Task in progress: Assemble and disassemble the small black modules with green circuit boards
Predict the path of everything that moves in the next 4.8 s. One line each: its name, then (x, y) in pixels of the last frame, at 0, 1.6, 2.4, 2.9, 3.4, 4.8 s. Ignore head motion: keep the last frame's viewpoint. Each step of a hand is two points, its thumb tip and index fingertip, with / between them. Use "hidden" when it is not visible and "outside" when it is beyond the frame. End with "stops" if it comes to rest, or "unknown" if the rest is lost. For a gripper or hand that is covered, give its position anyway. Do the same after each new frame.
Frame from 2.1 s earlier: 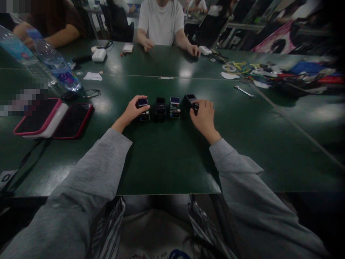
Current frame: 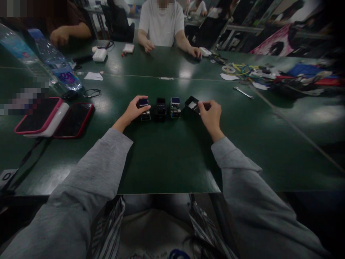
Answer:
black plastic module case: (194, 106) (299, 145) (298, 148) stops
green circuit board with screen: (175, 108) (175, 108) (179, 112) (181, 109) (182, 110) hidden
left hand: (150, 108)/(147, 98) (149, 104)/(148, 99) (142, 96)/(146, 99) (144, 96)/(147, 99) (143, 96)/(145, 98) (127, 91)/(127, 104)
right hand: (200, 101)/(201, 105) (285, 139)/(316, 120) (177, 117)/(177, 105) (185, 109)/(185, 103) (187, 107)/(186, 103) unknown

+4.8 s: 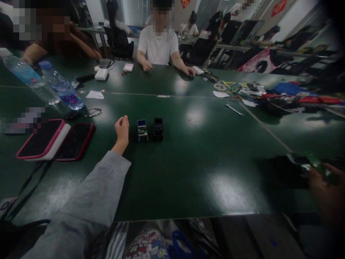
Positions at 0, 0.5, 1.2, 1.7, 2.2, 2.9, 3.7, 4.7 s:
black plastic module case: (288, 169) (288, 169) (196, 150) (157, 153) stops
green circuit board with screen: hidden hidden (197, 147) (156, 151) stops
black plastic module case: (158, 129) (158, 129) (158, 129) (158, 129) (160, 129) (164, 127) (169, 128) (285, 167)
left hand: (126, 114)/(126, 124) (129, 116)/(129, 124) (132, 117)/(131, 125) (138, 118)/(134, 127) (140, 119)/(138, 128) stops

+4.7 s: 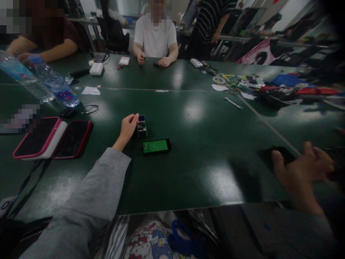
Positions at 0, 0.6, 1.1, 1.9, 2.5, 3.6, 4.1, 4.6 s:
black plastic module case: (283, 158) (283, 162) (283, 162) (283, 162) (283, 162) (283, 162) (283, 162) (267, 150)
green circuit board with screen: (141, 126) (155, 120) (162, 123) (166, 121) (168, 122) hidden hidden (276, 146)
left hand: (138, 115)/(137, 124) (145, 119)/(148, 118) (145, 119)/(147, 119) (146, 120)/(148, 120) (146, 120)/(148, 121) (147, 122)/(149, 123) stops
right hand: (267, 153)/(299, 137) (160, 130)/(157, 122) (165, 126)/(166, 121) (171, 122)/(171, 118) (166, 128)/(168, 115) unknown

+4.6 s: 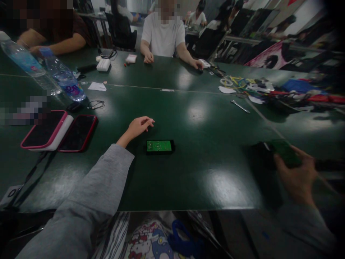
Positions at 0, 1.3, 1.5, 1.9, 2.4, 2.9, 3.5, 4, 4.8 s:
black plastic module case: (276, 156) (169, 122) (170, 122) (170, 122) (170, 124) (167, 129) (162, 136) stops
green circuit board with screen: (285, 153) (171, 119) (171, 118) (171, 119) (171, 122) (167, 126) (162, 134) (162, 135) (161, 137)
right hand: (269, 152)/(286, 143) (170, 124)/(171, 113) (170, 124)/(171, 113) (173, 123)/(172, 113) (178, 121)/(174, 118) (175, 122)/(166, 122) (172, 124)/(161, 125) (170, 125)/(160, 127) (167, 128)/(159, 128)

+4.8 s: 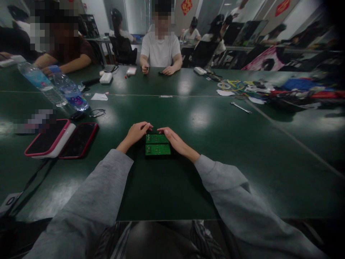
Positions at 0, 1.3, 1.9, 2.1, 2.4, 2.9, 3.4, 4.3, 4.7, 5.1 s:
black plastic module case: (158, 152) (156, 150) (196, 122) (196, 122) (195, 122) (189, 121) (181, 121) (172, 123) (170, 123) (165, 121)
green circuit board with screen: (158, 150) (156, 147) (199, 119) (199, 120) (197, 119) (190, 119) (180, 121) hidden hidden (162, 125)
black plastic module case: (158, 140) (156, 138) (205, 119) stops
green circuit board with screen: (157, 139) (155, 137) (205, 117) (205, 117) stops
right hand: (165, 131)/(157, 132) (155, 158)/(153, 134) (192, 122)/(207, 117) (195, 123)/(208, 117) (195, 124)/(198, 115) (188, 126)/(190, 116) (182, 128)/(180, 117) (172, 130)/(174, 119) (173, 132)/(173, 119) (170, 131)/(170, 117)

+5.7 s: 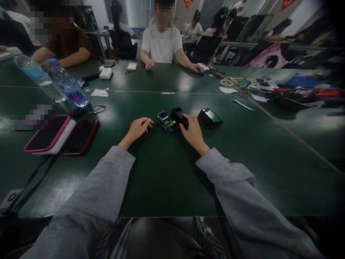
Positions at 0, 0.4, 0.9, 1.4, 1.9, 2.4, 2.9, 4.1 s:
black plastic module case: (180, 118) (180, 118) (179, 118) (179, 118) (179, 118) (179, 118) (179, 117) (156, 114)
green circuit board with screen: (167, 122) (167, 122) (167, 122) (167, 122) (164, 122) (163, 120) (140, 113) (141, 112)
left hand: (151, 120)/(153, 123) (151, 120)/(153, 123) (151, 120)/(153, 123) (150, 120)/(153, 123) (151, 119)/(152, 120) (171, 138)/(174, 129) (144, 121)/(148, 118) (146, 122)/(149, 118)
right hand: (183, 124)/(184, 114) (181, 125)/(183, 115) (180, 125)/(180, 116) (180, 125)/(181, 116) (175, 127)/(179, 116) (177, 126)/(180, 115) (179, 125)/(180, 115) (160, 122)/(154, 117)

